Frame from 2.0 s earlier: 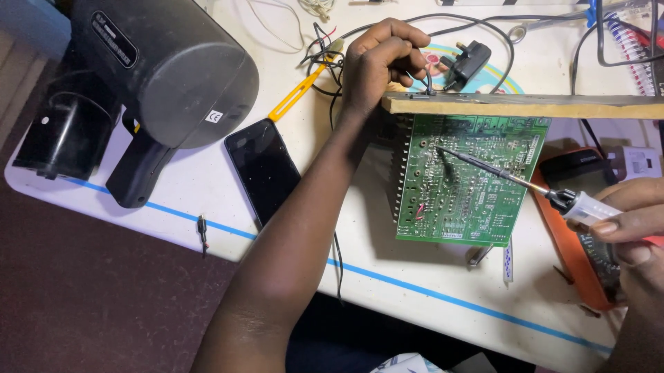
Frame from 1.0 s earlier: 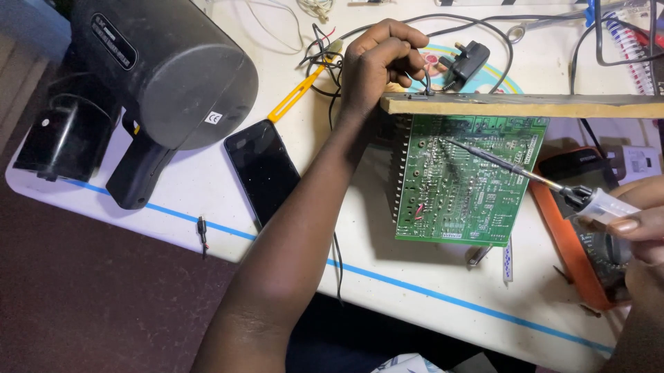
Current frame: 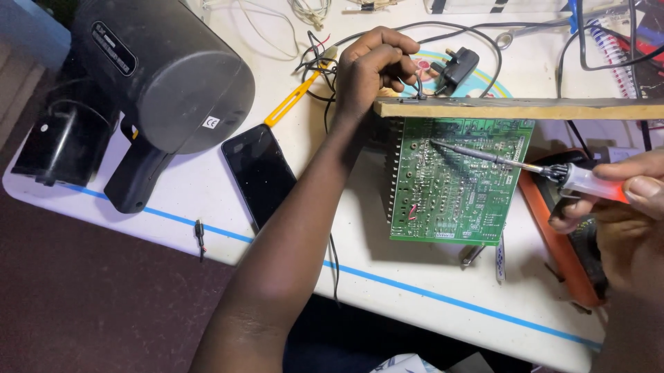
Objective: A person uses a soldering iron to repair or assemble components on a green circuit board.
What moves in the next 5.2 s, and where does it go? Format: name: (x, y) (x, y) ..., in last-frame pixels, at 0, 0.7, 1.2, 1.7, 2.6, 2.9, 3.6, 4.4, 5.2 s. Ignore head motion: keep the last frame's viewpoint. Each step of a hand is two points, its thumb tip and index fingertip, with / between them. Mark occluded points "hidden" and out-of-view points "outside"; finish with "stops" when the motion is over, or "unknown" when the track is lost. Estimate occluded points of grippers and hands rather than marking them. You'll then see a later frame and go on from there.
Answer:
soldering iron with translucent handle: (558, 174) (557, 173) (556, 180) (559, 182) (586, 178) (599, 183) (661, 151) (647, 194) (605, 188)
right hand: (636, 186)/(604, 174) (636, 183)/(603, 169) (629, 201)/(604, 186) (634, 203)/(605, 188) (658, 210)/(632, 181) outside/(652, 185) outside outside outside/(645, 183)

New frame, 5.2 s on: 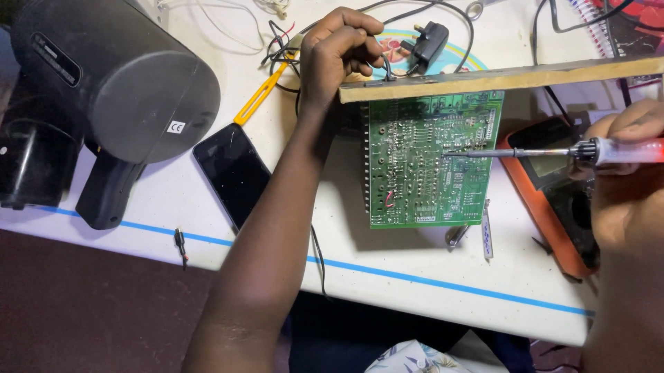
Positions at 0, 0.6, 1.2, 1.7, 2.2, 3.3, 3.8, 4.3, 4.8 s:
soldering iron with translucent handle: (584, 152) (585, 159) (605, 148) (585, 153) (601, 148) outside outside outside (632, 268)
left hand: (363, 44)/(380, 31) (361, 44)/(380, 32) (362, 43)/(380, 31) (362, 41)/(380, 30) (363, 42)/(381, 30) (379, 82)/(409, 64) (567, 318)/(580, 323) (372, 271)/(392, 258) (370, 262)/(386, 254)
right hand: outside/(625, 143) (660, 149)/(623, 153) outside/(638, 139) outside/(626, 142) outside/(635, 136) outside outside outside outside

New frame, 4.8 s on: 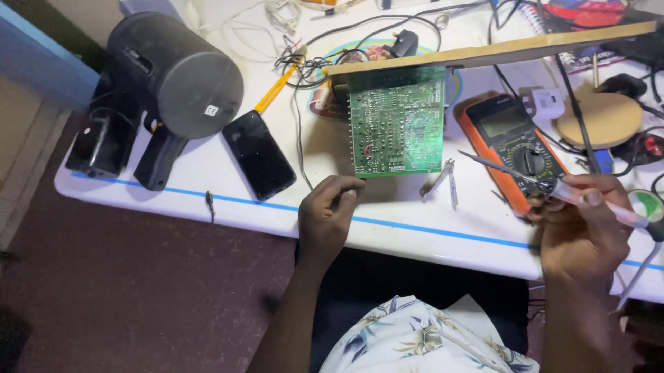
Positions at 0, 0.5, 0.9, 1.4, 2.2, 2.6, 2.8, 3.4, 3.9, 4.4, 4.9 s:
soldering iron with translucent handle: (547, 185) (570, 95) (518, 75) (504, 95) (486, 89) (487, 90) (487, 93) (485, 97) (483, 99) (472, 94) (479, 101)
left hand: (351, 191)/(363, 185) (308, 50)/(320, 39) (349, 25)/(361, 15) (352, 31)/(363, 24) (357, 34)/(365, 28) stops
right hand: (587, 195)/(571, 183) (632, 84)/(609, 79) (557, 58)/(536, 56) (547, 77)/(530, 82) (520, 73)/(507, 80) (515, 74)/(497, 81) (515, 77)/(498, 83) (514, 87)/(506, 85) (514, 104)/(506, 95) (504, 105)/(497, 101) (515, 115)/(507, 113)

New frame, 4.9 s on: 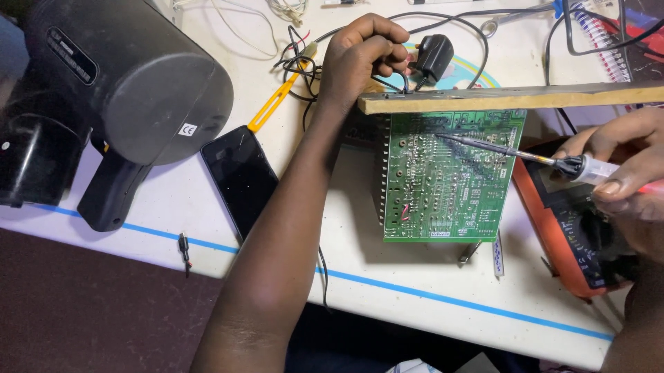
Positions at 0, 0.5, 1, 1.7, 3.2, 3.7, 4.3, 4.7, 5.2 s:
soldering iron with translucent handle: (570, 167) (569, 162) (592, 162) (573, 163) (573, 164) (595, 167) (583, 161) stops
right hand: (630, 201)/(613, 193) (617, 192)/(609, 182) (639, 183)/(628, 180) (624, 181)/(606, 164) (622, 186)/(606, 173) (658, 185)/(627, 174) (643, 178)/(619, 165) (639, 187)/(623, 175) (634, 191)/(619, 177)

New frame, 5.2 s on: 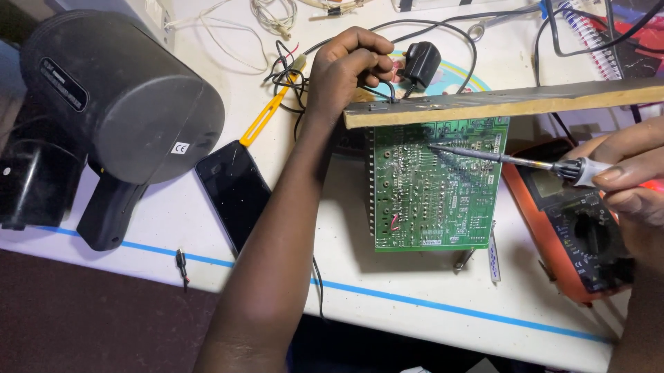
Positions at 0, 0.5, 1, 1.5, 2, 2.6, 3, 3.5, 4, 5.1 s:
soldering iron with translucent handle: (569, 170) (567, 171) (570, 171) (573, 169) (574, 170) (570, 172) (572, 172) (580, 173) (569, 173) (594, 170)
right hand: (621, 195)/(605, 181) (621, 194)/(607, 179) (623, 194)/(605, 179) (628, 188)/(607, 177) (636, 188)/(614, 174) (628, 193)/(603, 180) (632, 190)/(608, 179) (624, 186)/(597, 178) (629, 192)/(606, 179) (610, 179)/(584, 185)

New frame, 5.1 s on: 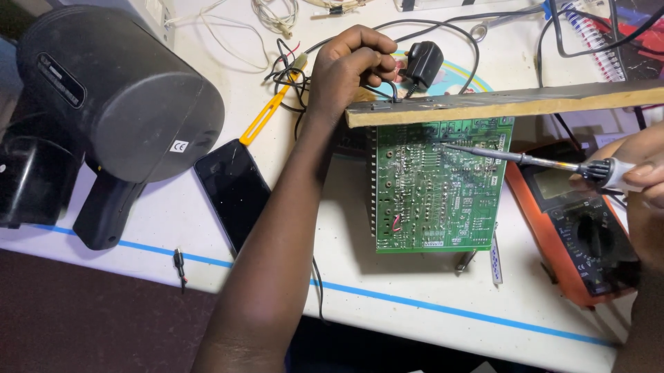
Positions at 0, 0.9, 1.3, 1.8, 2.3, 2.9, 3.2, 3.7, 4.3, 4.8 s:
soldering iron with translucent handle: (597, 172) (592, 174) (592, 175) (590, 179) (587, 179) (584, 184) (574, 186) (587, 181) stops
right hand: (613, 181)/(586, 187) (635, 191)/(608, 182) (619, 189)/(584, 179) (637, 199)/(624, 190) (633, 207)/(621, 202) (622, 222)/(611, 214) (620, 215)/(607, 215) (621, 208)/(621, 208) (626, 212)/(617, 212) (612, 216)/(616, 217)

